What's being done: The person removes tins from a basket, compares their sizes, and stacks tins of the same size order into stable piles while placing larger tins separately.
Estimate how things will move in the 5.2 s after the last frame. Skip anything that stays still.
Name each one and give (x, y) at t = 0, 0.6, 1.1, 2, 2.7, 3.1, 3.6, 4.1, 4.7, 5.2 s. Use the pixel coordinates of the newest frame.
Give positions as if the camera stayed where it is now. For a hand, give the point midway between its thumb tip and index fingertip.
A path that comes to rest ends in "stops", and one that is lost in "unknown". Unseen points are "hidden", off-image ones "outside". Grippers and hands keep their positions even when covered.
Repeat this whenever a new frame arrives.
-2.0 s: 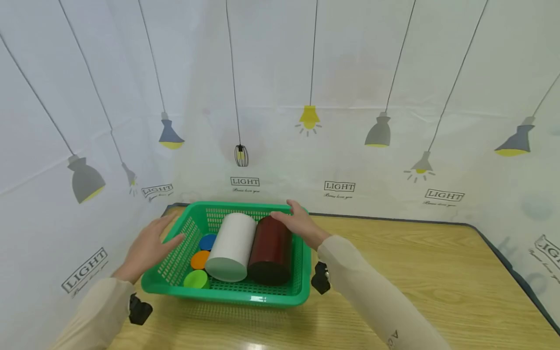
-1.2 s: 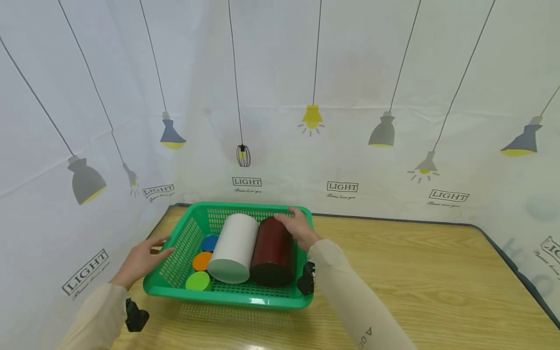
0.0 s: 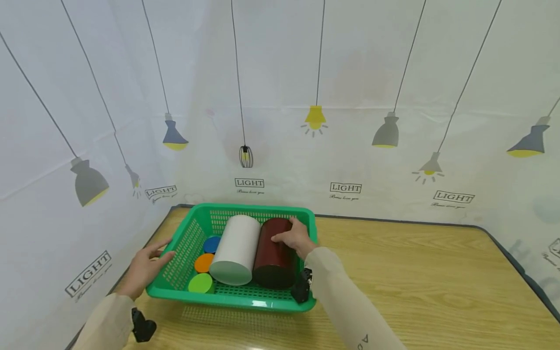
large dark red tin: (275, 253) (274, 253) (273, 253) (275, 246) (286, 223) (310, 215) (361, 217) (404, 237) (425, 242) (432, 241)
right hand: (282, 223) (281, 229) (280, 231) (278, 222) (297, 200) (321, 194) (375, 196) (413, 216) (432, 224) (438, 224)

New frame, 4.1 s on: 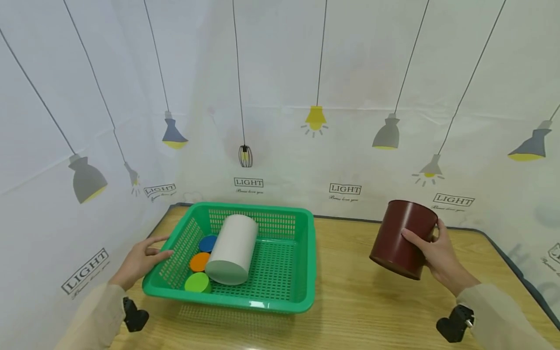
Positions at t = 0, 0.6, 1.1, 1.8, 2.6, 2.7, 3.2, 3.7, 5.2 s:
large dark red tin: (403, 239) (424, 245) stops
right hand: (413, 219) (432, 227) (438, 227) (430, 230) (434, 239) (437, 238) (449, 233) (396, 217) (258, 209)

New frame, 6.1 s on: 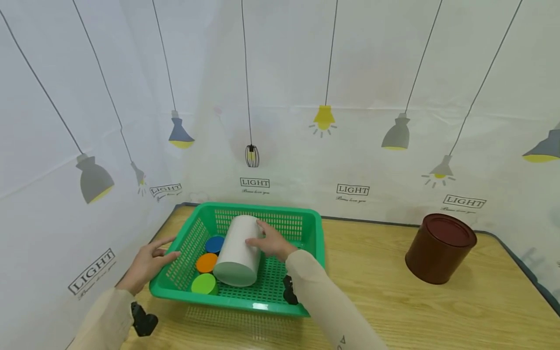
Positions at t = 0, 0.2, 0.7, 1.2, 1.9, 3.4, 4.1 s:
large white tin: (239, 251) (240, 251) (252, 252) (256, 252) (266, 253) (277, 227) (325, 241)
right hand: (254, 227) (256, 228) (261, 231) (268, 228) (267, 230) (293, 208) (343, 221)

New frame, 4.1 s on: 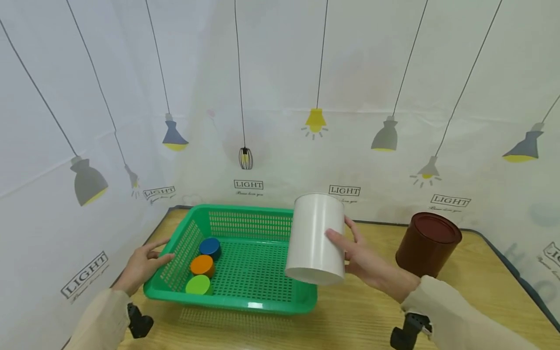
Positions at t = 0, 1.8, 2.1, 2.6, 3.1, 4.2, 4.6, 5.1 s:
large white tin: (317, 239) (467, 303) (467, 298) (465, 295) (462, 291) (461, 286) stops
right hand: (334, 220) (480, 287) (481, 285) (470, 284) (468, 279) (493, 277) (487, 251) (379, 229)

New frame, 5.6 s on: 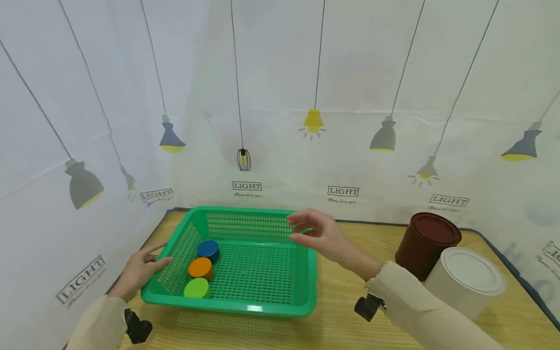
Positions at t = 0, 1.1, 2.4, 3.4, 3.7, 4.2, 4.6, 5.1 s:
right hand: (290, 225) (247, 218) (225, 229) (213, 242) (215, 242) (215, 244) stops

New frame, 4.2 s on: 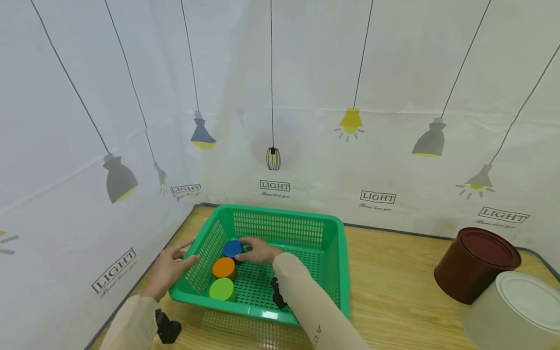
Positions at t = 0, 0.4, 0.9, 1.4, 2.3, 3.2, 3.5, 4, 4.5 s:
small blue tin: (233, 251) (234, 253) (236, 256) (238, 257) (243, 268) (251, 246) (259, 238) (321, 232) (375, 258)
right hand: (241, 244) (243, 245) (243, 247) (247, 251) (246, 261) (253, 242) (261, 234) (319, 227) (372, 250)

